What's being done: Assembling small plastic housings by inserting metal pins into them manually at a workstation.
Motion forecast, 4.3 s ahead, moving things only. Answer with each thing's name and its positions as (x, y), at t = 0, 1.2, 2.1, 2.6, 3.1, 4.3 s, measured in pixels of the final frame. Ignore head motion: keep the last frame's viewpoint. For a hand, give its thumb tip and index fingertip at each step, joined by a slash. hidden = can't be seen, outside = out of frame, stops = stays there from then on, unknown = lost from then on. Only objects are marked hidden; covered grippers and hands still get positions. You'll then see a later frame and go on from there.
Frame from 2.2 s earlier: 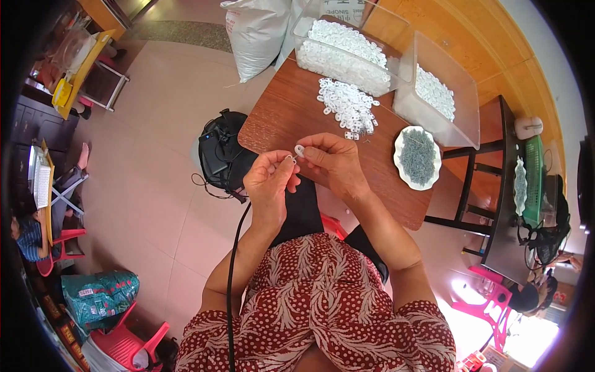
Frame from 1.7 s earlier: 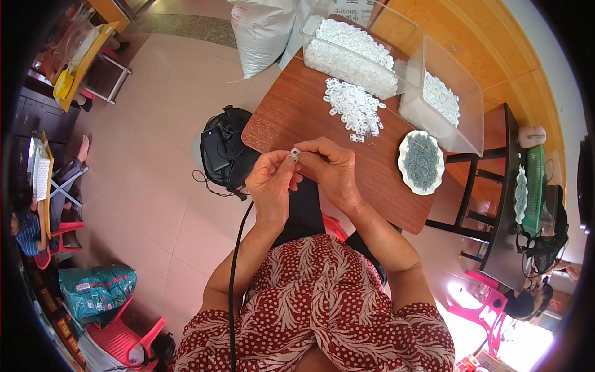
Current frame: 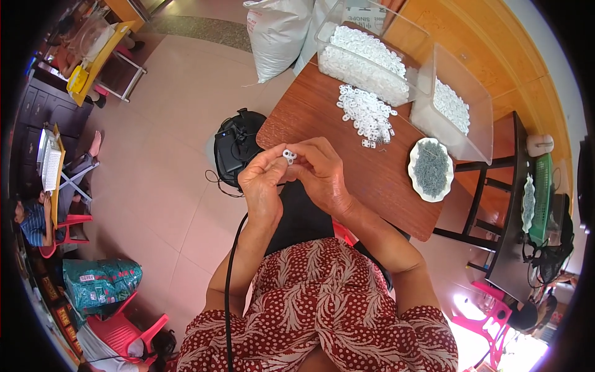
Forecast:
white oval plastic housing: (289, 154) (287, 157) (287, 156) (284, 158) (283, 157) (296, 168)
left hand: (280, 156)/(283, 144) (283, 162)/(281, 148) (281, 161)/(282, 149) (276, 162)/(278, 153) (276, 162)/(279, 150) (287, 172)/(290, 163)
right hand: (294, 165)/(291, 148) (296, 160)/(290, 151) (291, 165)/(289, 149) (288, 165)/(287, 151) (284, 169)/(287, 151) (295, 171)/(302, 159)

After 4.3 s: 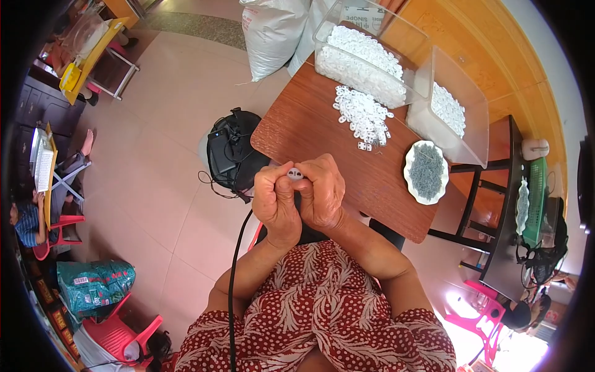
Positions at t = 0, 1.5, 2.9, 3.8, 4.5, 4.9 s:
small white plastic insert: hidden hidden (340, 154) (331, 162) (324, 170) (321, 171)
thin metal pin: hidden hidden hidden (346, 163) (330, 169) (326, 172)
left hand: (285, 178)/(288, 168) (341, 152)/(350, 146) (338, 151)/(339, 151) (330, 160)/(331, 157) (323, 168)/(322, 165) (321, 171)/(323, 168)
right hand: (293, 176)/(301, 165) (388, 163)/(390, 156) (376, 155)/(378, 152) (353, 168)/(353, 162) (336, 172)/(337, 163) (332, 175)/(334, 165)

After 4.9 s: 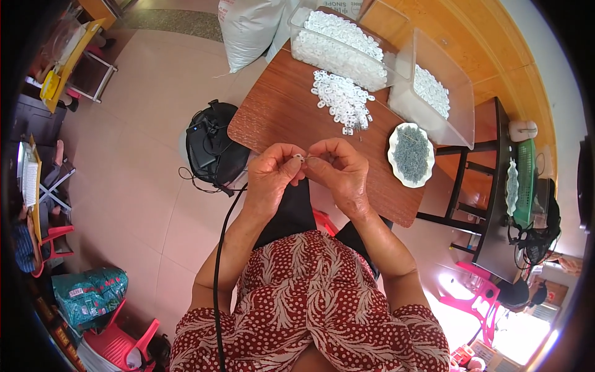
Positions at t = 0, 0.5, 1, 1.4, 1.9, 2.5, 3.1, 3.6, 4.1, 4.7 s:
small white plastic insert: (299, 158) (299, 161) (295, 158) (291, 159) (287, 156) (288, 150) (279, 144) (285, 143) (293, 152) (289, 155)
thin metal pin: (305, 158) (303, 160) (299, 158) (296, 157) (291, 154) (292, 149) (284, 141) (290, 139) (298, 149) hidden
white oval plastic housing: hidden hidden hidden hidden hidden hidden hidden (306, 132) (306, 146) (301, 158)
left hand: (299, 157)/(302, 154) (299, 160)/(300, 155) (296, 160)/(298, 156) (292, 159)/(294, 153) (287, 157)/(289, 153) (289, 152)/(292, 148) (278, 143)/(280, 140) (284, 142)/(287, 135) (293, 154)/(296, 144) (288, 156)/(292, 146)
right hand: (312, 161)/(313, 150) (308, 163)/(309, 153) (308, 159)/(306, 156) (299, 160)/(299, 157) (297, 156)/(295, 155) (297, 149)/(298, 150) (324, 112)/(323, 112) (310, 129)/(305, 126) (312, 144)/(308, 136) (306, 162)/(299, 154)

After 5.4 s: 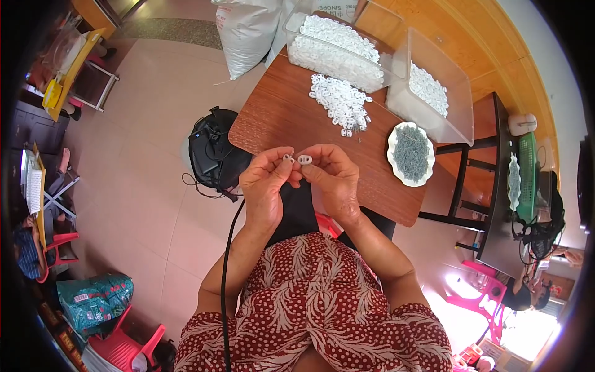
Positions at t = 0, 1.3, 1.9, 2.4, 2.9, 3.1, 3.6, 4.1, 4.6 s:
small white plastic insert: (288, 158) (286, 169) (280, 170) (273, 169) (273, 168) (272, 167) (270, 164) (265, 160) (258, 156)
white oval plastic housing: (305, 160) (291, 167) (290, 159) (282, 158) (279, 160) (278, 159) (272, 159) (266, 155) (258, 150)
left hand: (288, 159)/(290, 150) (287, 171)/(288, 162) (282, 173)/(280, 159) (275, 171)/(273, 156) (275, 170)/(272, 156) (275, 169)/(271, 155) (271, 166)/(267, 152) (260, 157)/(259, 147) (251, 156)/(251, 143)
right hand: (306, 166)/(307, 153) (299, 163)/(297, 159) (296, 156)/(293, 154) (288, 156)/(286, 152) (285, 158)/(283, 154) (284, 157)/(282, 153) (280, 158)/(275, 154) (271, 170)/(267, 153) (264, 160)/(261, 144)

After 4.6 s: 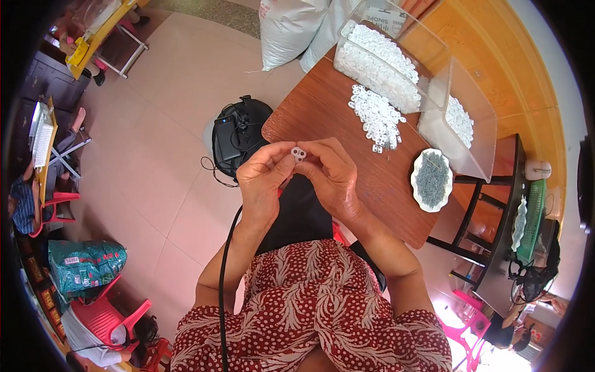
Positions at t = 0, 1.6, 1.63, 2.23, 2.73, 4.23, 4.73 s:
small white plastic insert: (297, 158) (305, 156) (310, 156) hidden hidden hidden hidden
white oval plastic housing: (298, 153) (307, 153) (311, 154) hidden hidden hidden hidden
left hand: (290, 157)/(292, 144) (300, 153)/(304, 146) (304, 153)/(307, 147) (363, 157)/(369, 146) (365, 154)/(373, 150) (378, 152)/(377, 155) (368, 148)/(366, 150)
right hand: (301, 163)/(302, 146) (311, 158)/(316, 148) (314, 158)/(319, 147) (471, 137)/(473, 138) (424, 158)/(426, 156) (379, 154)/(378, 156) (387, 156)/(390, 154)

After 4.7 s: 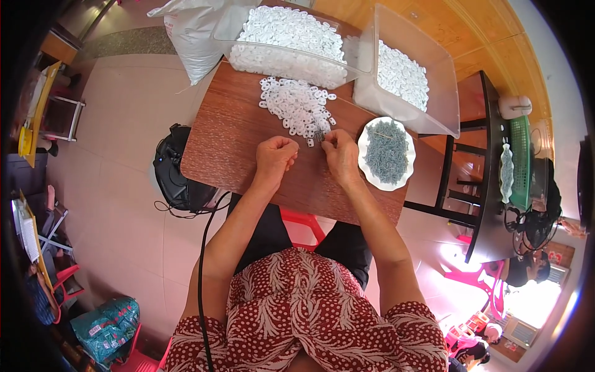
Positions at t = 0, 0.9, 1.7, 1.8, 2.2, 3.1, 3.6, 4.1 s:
small white plastic insert: (295, 156) (256, 185) (236, 202) (235, 203) (236, 203) (232, 199) (234, 196) (248, 182)
thin metal pin: (322, 140) (274, 179) (246, 196) (246, 196) (246, 195) (238, 196) (238, 194) (252, 180)
left hand: (297, 145)/(297, 147) (260, 187)/(260, 178) (234, 204)/(239, 199) (234, 205)/(238, 200) (236, 205)/(239, 199) (233, 201)/(236, 199) (236, 197)/(241, 194) (246, 184)/(251, 183)
right hand: (326, 143)/(328, 140) (280, 180)/(280, 177) (254, 194)/(252, 196) (254, 195)/(251, 196) (254, 196)/(251, 196) (244, 196)/(245, 197) (243, 192)/(244, 195) (257, 187)/(257, 184)

